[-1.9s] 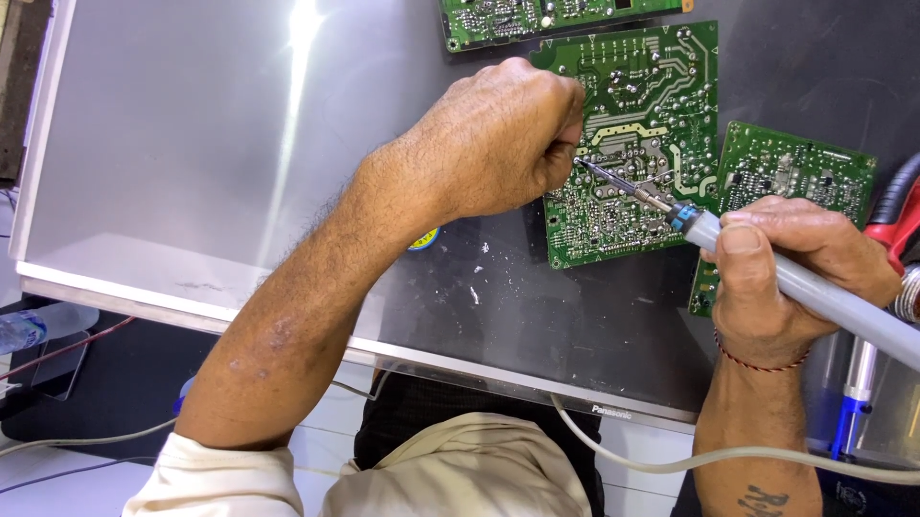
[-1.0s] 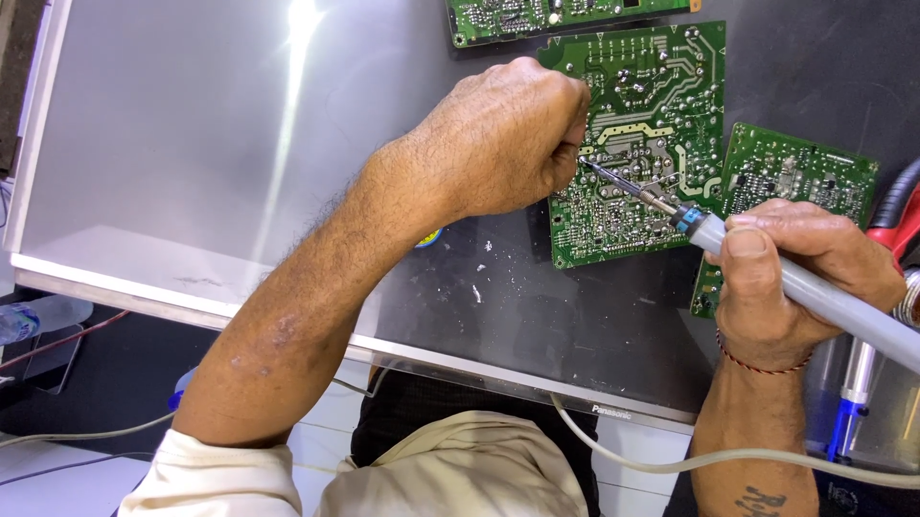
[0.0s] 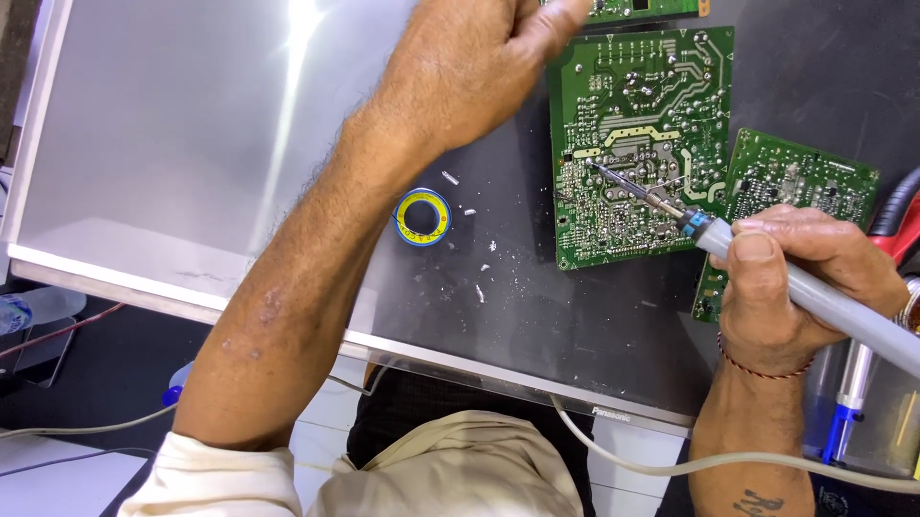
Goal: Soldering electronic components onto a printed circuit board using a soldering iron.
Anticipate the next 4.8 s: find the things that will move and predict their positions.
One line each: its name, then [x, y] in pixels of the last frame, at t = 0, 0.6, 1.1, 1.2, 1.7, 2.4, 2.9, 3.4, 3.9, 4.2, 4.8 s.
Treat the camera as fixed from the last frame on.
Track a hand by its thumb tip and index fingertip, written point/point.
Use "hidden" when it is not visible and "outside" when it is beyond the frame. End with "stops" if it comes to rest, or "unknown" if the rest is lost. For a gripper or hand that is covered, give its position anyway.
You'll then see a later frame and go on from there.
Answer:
left hand: [578, 3]/[503, 48] [564, 134]/[523, 147] [557, 136]/[529, 130] [558, 136]/[530, 126] [561, 134]/[531, 126] [558, 133]/[532, 127] [553, 133]/[530, 126] stops

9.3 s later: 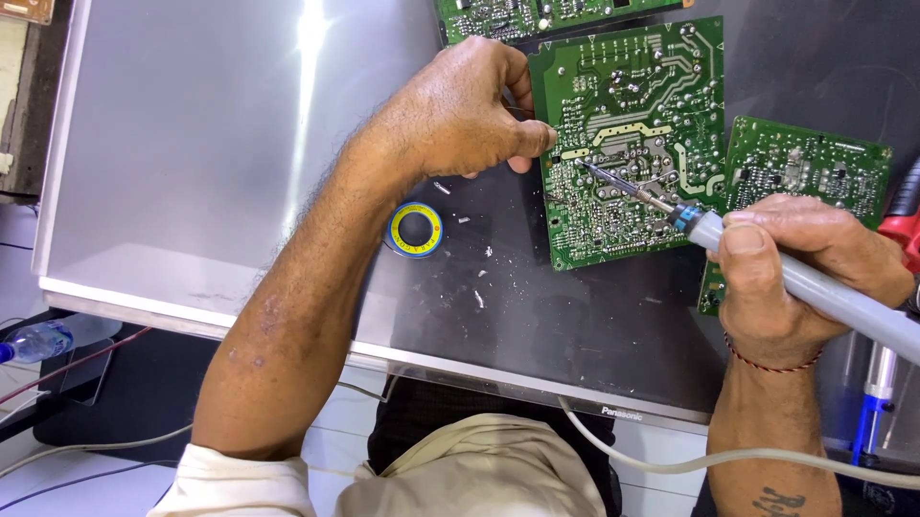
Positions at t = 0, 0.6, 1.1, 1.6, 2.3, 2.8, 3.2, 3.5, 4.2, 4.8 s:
grey soldering iron: [710, 233] [709, 233] [715, 235] [730, 238] [716, 239] [714, 238] [716, 238] [718, 240] [713, 235] [731, 195]
large green circuit board: [632, 145] [632, 144] [636, 147] [628, 164] [629, 167] [628, 168] [627, 166] [627, 166] [625, 165] [612, 166]
left hand: [542, 138]/[524, 135] [541, 136]/[524, 137] [545, 135]/[544, 126] [534, 147]/[547, 133] [536, 143]/[535, 135] [530, 143]/[543, 137] [528, 143]/[540, 137] [528, 143]/[542, 140] [525, 143]/[539, 139] [521, 144]/[527, 137]
right hand: [742, 217]/[750, 224] [743, 221]/[751, 228] [750, 223]/[757, 230] [764, 225]/[768, 234] [746, 226]/[759, 231] [746, 224]/[759, 233] [745, 229]/[760, 231] [749, 231]/[759, 234] [742, 223]/[769, 231] [756, 166]/[776, 184]

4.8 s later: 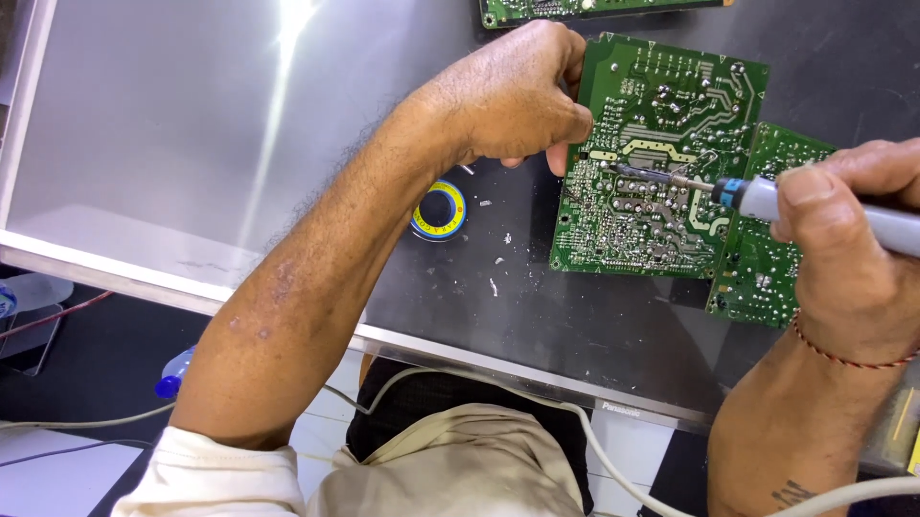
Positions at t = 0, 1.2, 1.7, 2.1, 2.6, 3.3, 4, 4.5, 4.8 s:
grey soldering iron: [765, 200] [748, 226] [754, 229] [751, 226] [754, 228] [797, 260] [753, 257] [765, 257] [758, 264]
right hand: [797, 172]/[809, 192] [784, 209]/[818, 227] [794, 215]/[825, 231] [792, 211]/[825, 228] [795, 211]/[822, 229] [837, 248]/[839, 260] [790, 248]/[785, 262] [805, 251]/[799, 259] [798, 255]/[795, 263]

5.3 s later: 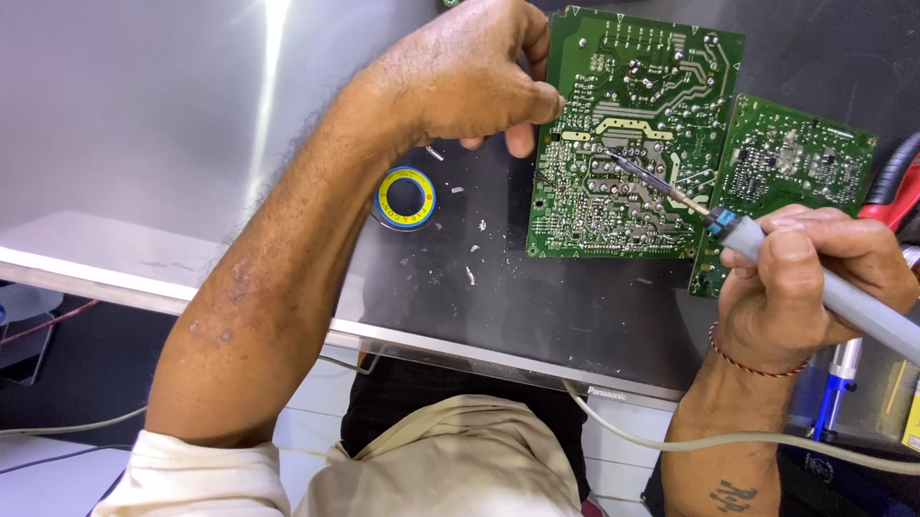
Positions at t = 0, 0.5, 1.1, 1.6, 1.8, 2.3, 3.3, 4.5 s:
grey soldering iron: [749, 241] [753, 241] [748, 241] [747, 241] [744, 241] [739, 239] [731, 240] [729, 243]
short piece of solder wire: hidden [626, 87] [604, 108] [598, 131] [597, 133] stops
left hand: [541, 108]/[527, 99] [609, 88]/[612, 96] [564, 103]/[590, 124] [575, 120]/[615, 81] [576, 128]/[598, 92] [570, 129]/[594, 98] [561, 123]/[593, 96] [548, 114]/[584, 110]
right hand: [787, 227]/[786, 237] [791, 229]/[795, 240] [783, 230]/[794, 242] [782, 233]/[790, 241] [781, 231]/[788, 242] [774, 225]/[785, 243] [766, 235]/[777, 243] [757, 236]/[769, 241]

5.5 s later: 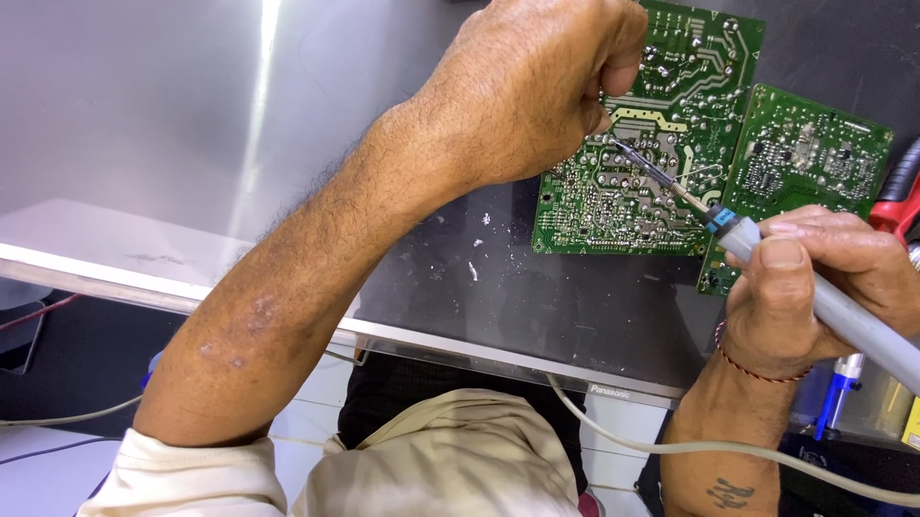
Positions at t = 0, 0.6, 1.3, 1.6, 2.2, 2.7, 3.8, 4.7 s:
left hand: [567, 106]/[599, 95] [561, 105]/[596, 100] [561, 102]/[598, 96] [563, 101]/[598, 95] [563, 103]/[597, 99] [569, 110]/[599, 98] [563, 106]/[598, 94] [601, 113]/[605, 92]
right hand: [775, 233]/[776, 237] [774, 236]/[788, 237] [774, 236]/[773, 237] [780, 236]/[800, 238] [779, 234]/[799, 236] [777, 232]/[784, 236] [782, 235]/[798, 240] [784, 236]/[800, 241]

